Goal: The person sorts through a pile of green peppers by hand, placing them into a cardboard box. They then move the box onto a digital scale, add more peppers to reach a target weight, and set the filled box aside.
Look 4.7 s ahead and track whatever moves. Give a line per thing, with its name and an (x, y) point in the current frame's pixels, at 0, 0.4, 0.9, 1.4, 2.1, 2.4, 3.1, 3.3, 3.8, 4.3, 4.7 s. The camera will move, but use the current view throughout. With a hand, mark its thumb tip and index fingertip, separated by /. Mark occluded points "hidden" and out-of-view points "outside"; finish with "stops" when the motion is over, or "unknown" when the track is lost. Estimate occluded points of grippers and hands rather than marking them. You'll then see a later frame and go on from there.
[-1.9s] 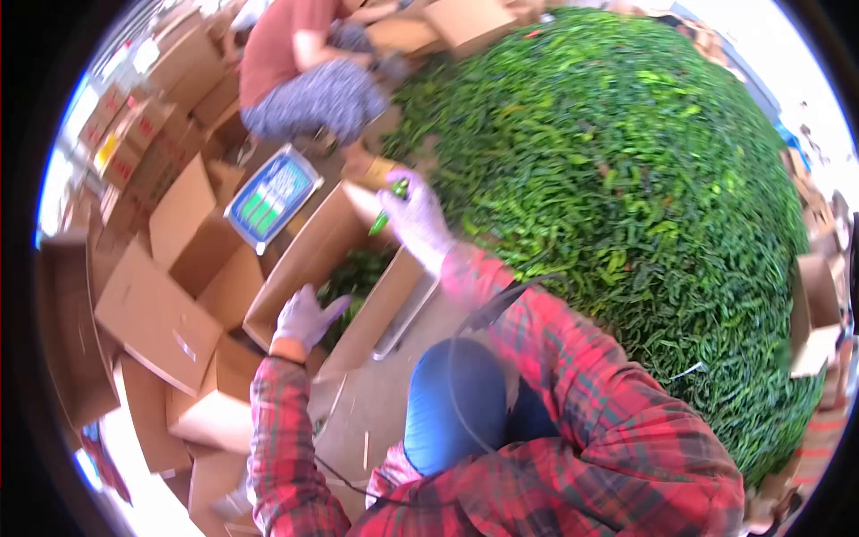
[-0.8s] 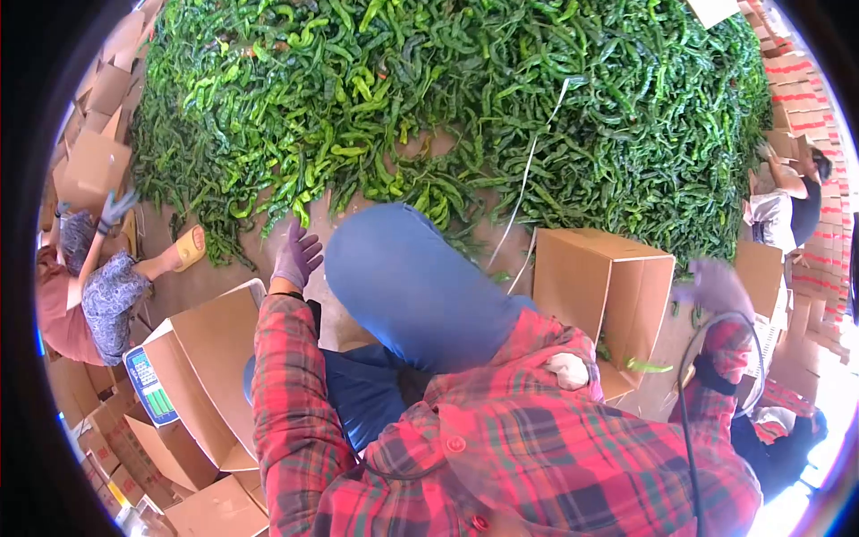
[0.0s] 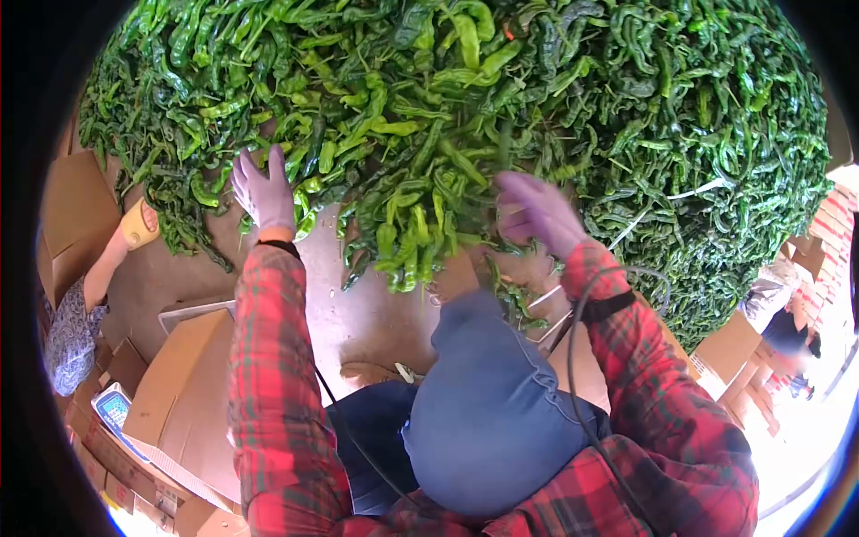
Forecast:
bunch of green peppers: (403, 181) (408, 189) (426, 212) (438, 141) hidden (206, 513) hidden hidden hidden hidden hidden
red-tipped pepper: hidden hidden hidden hidden hidden hidden hidden hidden (503, 64) (519, 135) hidden
left hand: (279, 150)/(246, 149) (326, 180)/(304, 168) (373, 200)/(373, 189) (426, 187)/(377, 150) unknown
right hand: (507, 187)/(507, 180) (484, 170)/(529, 153) (480, 183)/(479, 180) (466, 217)/(472, 160) unknown

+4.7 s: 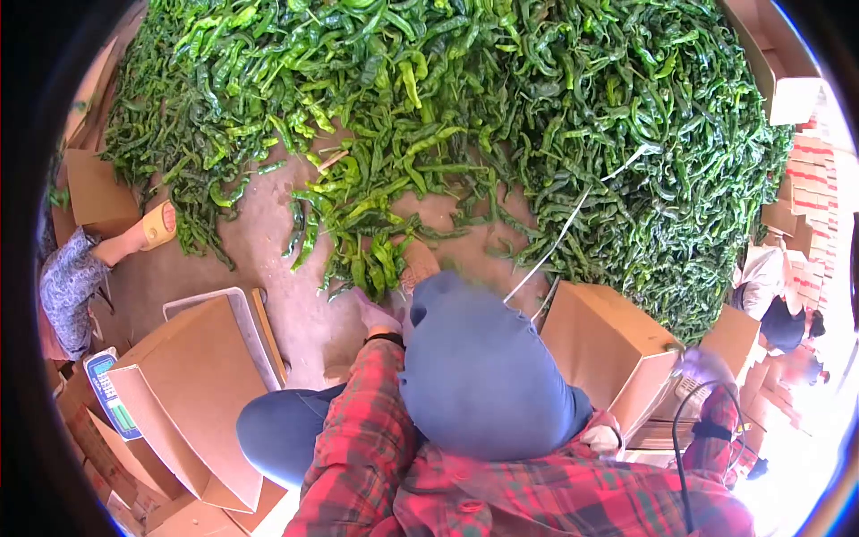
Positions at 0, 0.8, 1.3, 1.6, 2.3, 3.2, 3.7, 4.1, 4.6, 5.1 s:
bunch of green peppers: (378, 195) (399, 170) (414, 173) (412, 152) hidden (145, 441) hidden hidden hidden hidden
bunch of green peppers: hidden hidden hidden hidden hidden (393, 182) (403, 167) (401, 147) (406, 175) (406, 175)
left hand: (350, 284)/(361, 286) (316, 157)/(334, 152) (355, 154)/(375, 155) (384, 166)/(384, 153) unknown
right hand: (686, 349)/(687, 335) (419, 84)/(458, 69) (406, 129)/(442, 109) (404, 153)/(421, 134) unknown

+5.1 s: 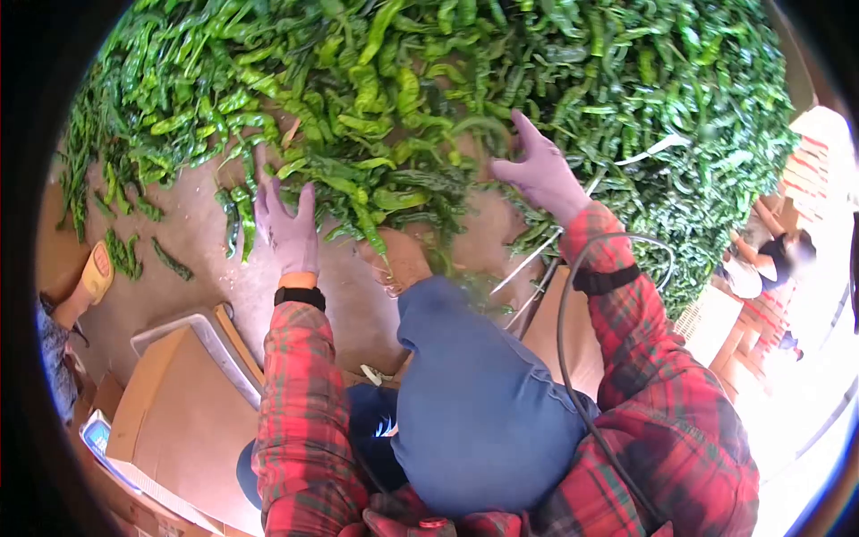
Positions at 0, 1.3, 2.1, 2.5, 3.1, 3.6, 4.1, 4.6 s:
bunch of green peppers: (389, 161) hidden (369, 129) (368, 111) hidden (201, 512) hidden hidden
left hand: (314, 189)/(279, 175) (248, 230)/(250, 213) (325, 132)/(292, 124) (339, 154)/(305, 136) unknown
right hand: (495, 169)/(516, 118) (675, 407)/(688, 379) (413, 162)/(408, 98) (367, 167)/(384, 133) unknown

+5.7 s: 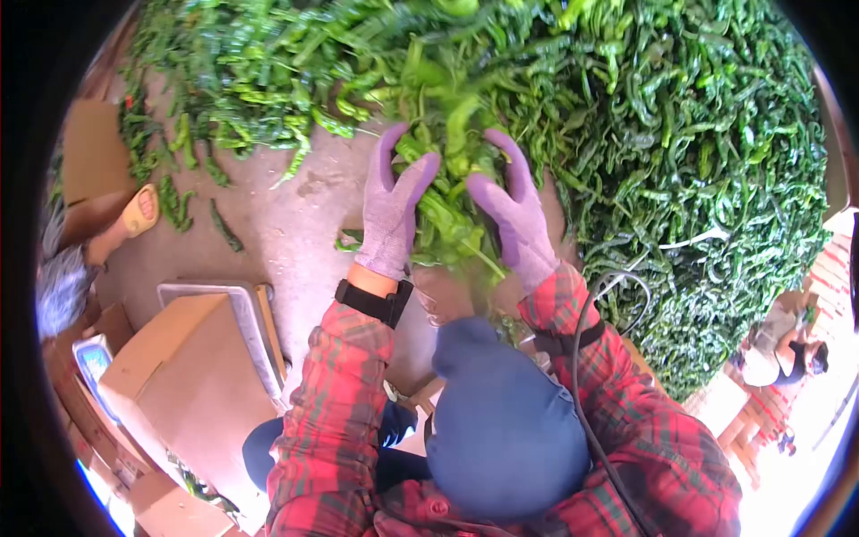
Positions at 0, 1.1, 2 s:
bunch of green peppers: (446, 168) (184, 511) (184, 511)
left hand: (427, 159)/(409, 131) (160, 520)/(150, 507) (247, 536)/(237, 526)
right hand: (471, 182)/(485, 135) (158, 517)/(126, 495) outside/(176, 530)

